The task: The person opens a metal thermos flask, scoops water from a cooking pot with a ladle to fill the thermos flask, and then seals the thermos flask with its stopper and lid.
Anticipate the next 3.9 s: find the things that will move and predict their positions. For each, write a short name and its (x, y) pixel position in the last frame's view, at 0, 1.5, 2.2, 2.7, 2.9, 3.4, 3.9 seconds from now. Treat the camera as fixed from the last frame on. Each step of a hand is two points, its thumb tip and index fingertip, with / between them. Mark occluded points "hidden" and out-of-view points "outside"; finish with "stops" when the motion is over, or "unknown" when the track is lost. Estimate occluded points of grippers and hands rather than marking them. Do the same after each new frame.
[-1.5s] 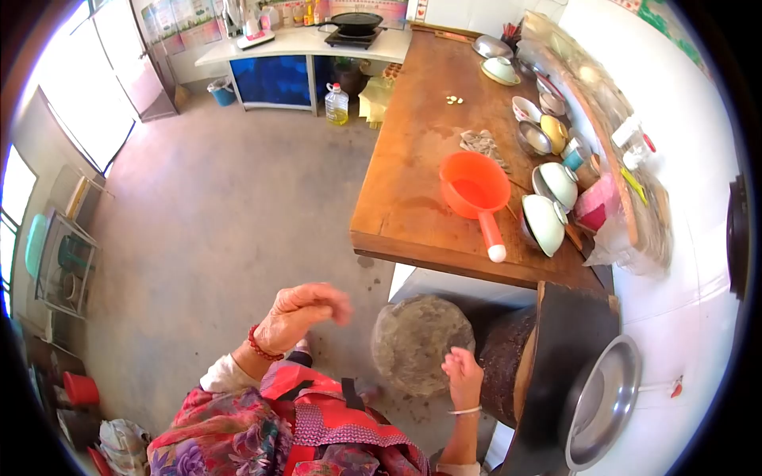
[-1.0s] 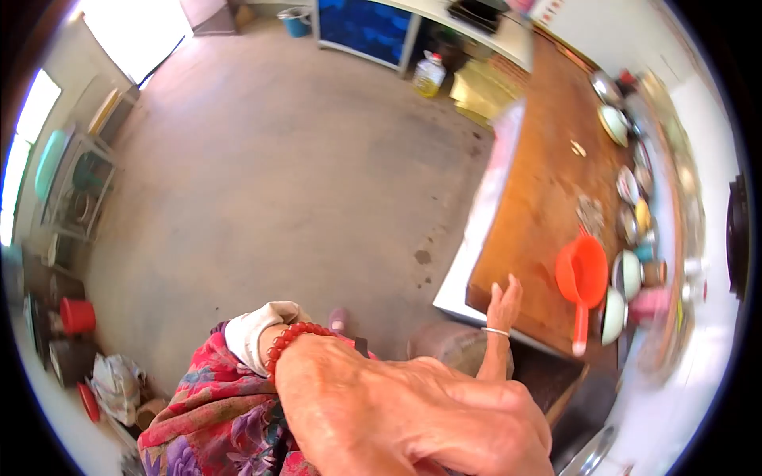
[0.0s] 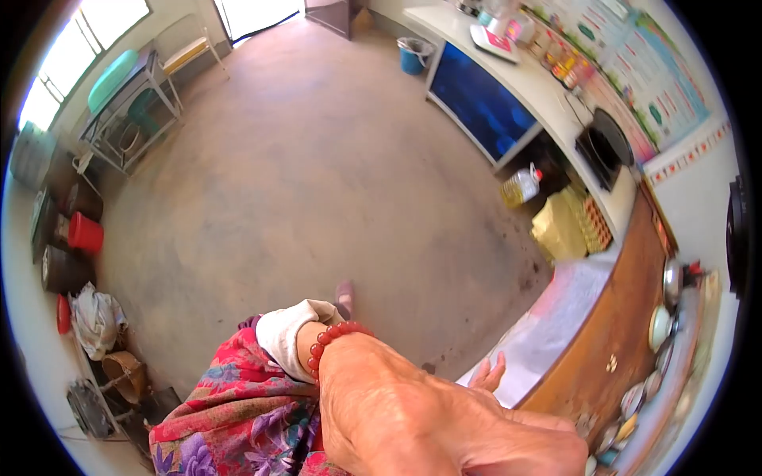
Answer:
right hand: (486, 361)/(499, 356) (439, 128)/(443, 134) (460, 80)/(462, 84) (466, 84)/(470, 87) (459, 68)/(462, 74) (443, 60)/(448, 66) (457, 39)/(462, 44)

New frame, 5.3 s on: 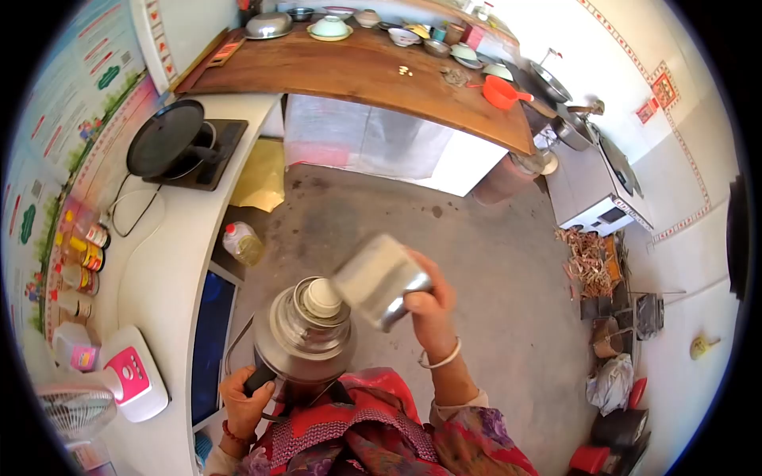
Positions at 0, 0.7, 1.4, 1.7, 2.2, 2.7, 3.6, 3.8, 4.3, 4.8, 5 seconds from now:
steel thermos flask: (304, 339) (422, 239) (448, 155) (454, 145) (462, 142) (456, 141) (471, 160) (471, 162) (465, 148) (455, 145) (452, 145)
steel thermos cup lid: (381, 281) (512, 210) (488, 126) (487, 110) (481, 100) stops
white thermos stopper: (321, 297) (458, 194) (477, 125) (477, 115) (480, 112) (489, 84) (485, 89) stops
left hand: (270, 386)/(261, 382) (431, 229)/(421, 232) (453, 129)/(443, 130) (474, 120)/(466, 121) (478, 118)/(472, 119) (468, 116)/(462, 118) (472, 99)/(464, 109) (471, 100)/(462, 112) (478, 96)/(472, 109) (475, 102)/(470, 114) (476, 107)/(469, 116)
right hand: (407, 299)/(407, 255) (529, 209)/(522, 208) (491, 121)/(501, 117) (489, 108)/(498, 99) (498, 89)/(493, 80) (490, 81)/(493, 76) (516, 99)/(512, 90) (516, 99)/(512, 91) (520, 95)/(517, 89) (522, 102)/(521, 98) (521, 117)/(524, 115)

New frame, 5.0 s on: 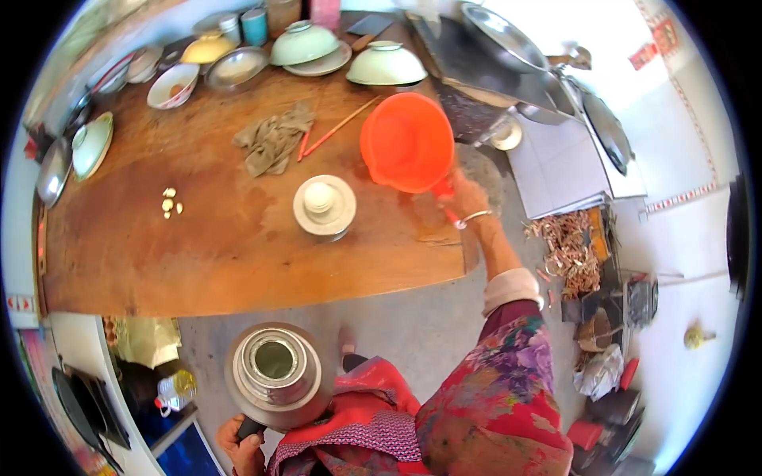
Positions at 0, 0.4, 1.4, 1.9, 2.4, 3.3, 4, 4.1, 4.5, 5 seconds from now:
steel thermos flask: (280, 375) (301, 382) (568, 289) (615, 214) (631, 158) (627, 101) (620, 101) (618, 101) (618, 102) (608, 99)
orange plastic ladle: (408, 144) (490, 239) (588, 277) (602, 271) (615, 216) (631, 179) (633, 172) (637, 171) (651, 150) (635, 109)
left hand: (253, 437)/(255, 435) (278, 434)/(271, 426) (558, 309)/(553, 304) (606, 219)/(603, 216) (629, 159)/(628, 158) (626, 101)/(625, 103) (616, 99)/(615, 98) (614, 98)/(613, 98) (614, 97)/(614, 96) (607, 92)/(607, 90)
right hand: (441, 195)/(450, 182) (469, 295)/(468, 287) (574, 313)/(570, 303) (593, 294)/(589, 292) (611, 241)/(608, 237) (625, 189)/(622, 191) (627, 175)/(626, 178) (629, 172)/(628, 176) (639, 157)/(640, 160) (626, 124)/(629, 124)

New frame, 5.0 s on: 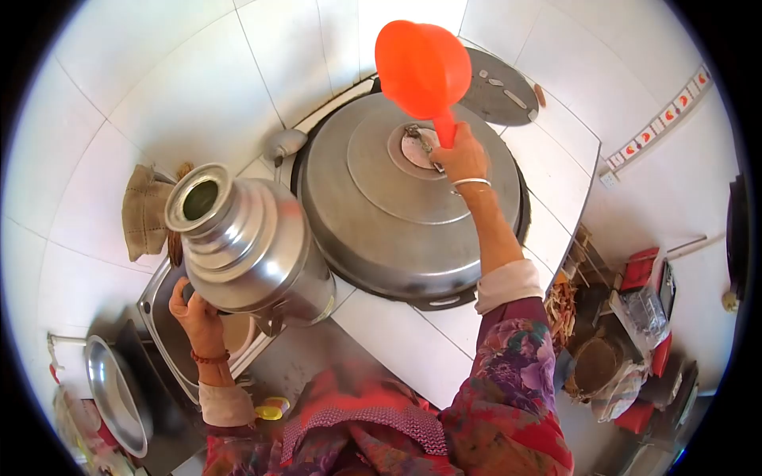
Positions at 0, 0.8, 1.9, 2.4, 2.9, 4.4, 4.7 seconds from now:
steel thermos flask: (254, 250) (244, 286) (236, 292) (251, 264) (262, 254) (215, 214) (226, 229)
orange plastic ladle: (423, 70) (400, 66) (585, 95) (550, 270) (511, 233) (434, 209) (445, 210)
large domed metal pot lid: (407, 193) (415, 176) (408, 202) stops
left hand: (201, 290)/(200, 279) (196, 316)/(185, 300) (195, 308)/(189, 291) (195, 314)/(193, 297) (213, 309)/(213, 295) (179, 262)/(176, 254) (194, 282)/(186, 266)
right hand: (436, 147)/(452, 131) (433, 123)/(446, 114) (577, 167)/(590, 164) (529, 365)/(556, 340) (512, 306)/(537, 280) (456, 273)/(465, 260) (466, 253)/(475, 242)

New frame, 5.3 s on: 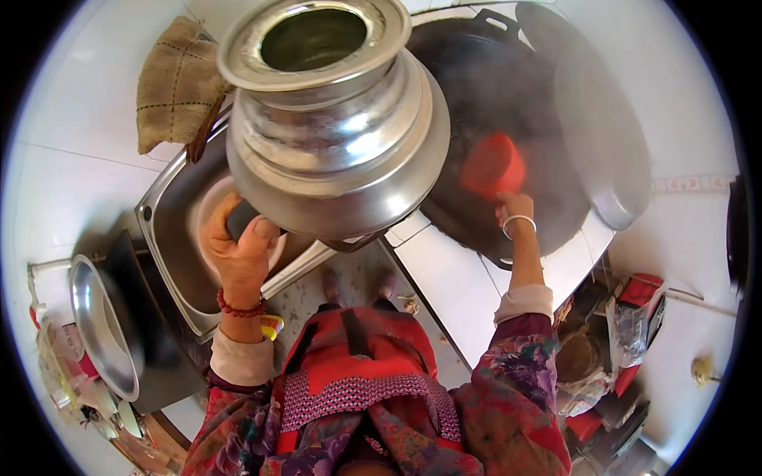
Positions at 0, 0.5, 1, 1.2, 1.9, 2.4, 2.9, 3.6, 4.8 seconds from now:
steel thermos flask: (337, 133) (342, 134) (325, 147) (320, 144) (310, 154) (312, 141) (294, 141) stops
orange plastic ladle: (494, 167) (544, 121) outside outside outside outside outside hidden hidden
left hand: (263, 215)/(249, 193) (274, 207)/(264, 208) (274, 216)/(263, 216) (270, 215)/(260, 218) (271, 214)/(252, 220) (269, 195)/(252, 195) (250, 177)/(238, 185) (253, 185)/(240, 188) (252, 185)/(241, 188)
right hand: (500, 194)/(504, 196) (576, 232)/(572, 204) (702, 320)/(684, 212) unknown

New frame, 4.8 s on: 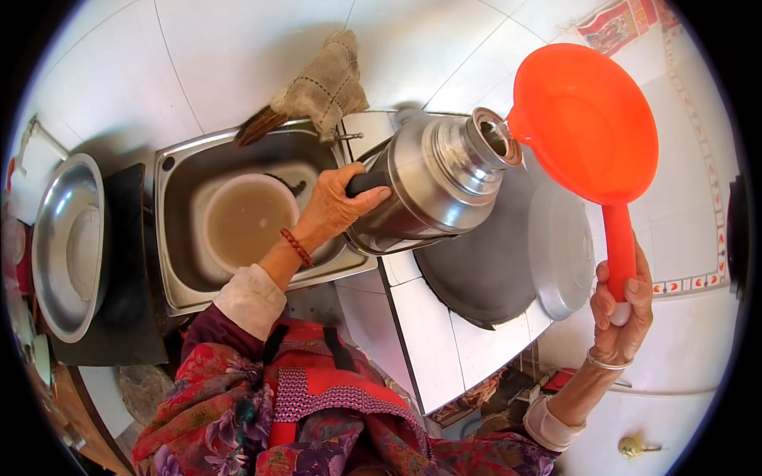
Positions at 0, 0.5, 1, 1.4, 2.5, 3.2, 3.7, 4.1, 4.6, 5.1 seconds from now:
steel thermos flask: (429, 181) (428, 181) (429, 180) (429, 180) hidden (433, 181) (424, 173) (415, 171) (426, 173) (434, 180)
orange plastic ladle: (583, 124) (585, 123) (586, 119) (586, 116) (593, 105) (601, 120) (501, 233) (479, 237) (500, 214) (578, 159)
right hand: (634, 276)/(623, 228) (632, 276)/(625, 228) (632, 277)/(628, 228) (631, 277)/(629, 226) (621, 286)/(641, 231) (585, 296)/(630, 248) (495, 273)/(506, 263) (471, 266)/(479, 262) (509, 260)/(505, 258) (606, 270)/(592, 249)

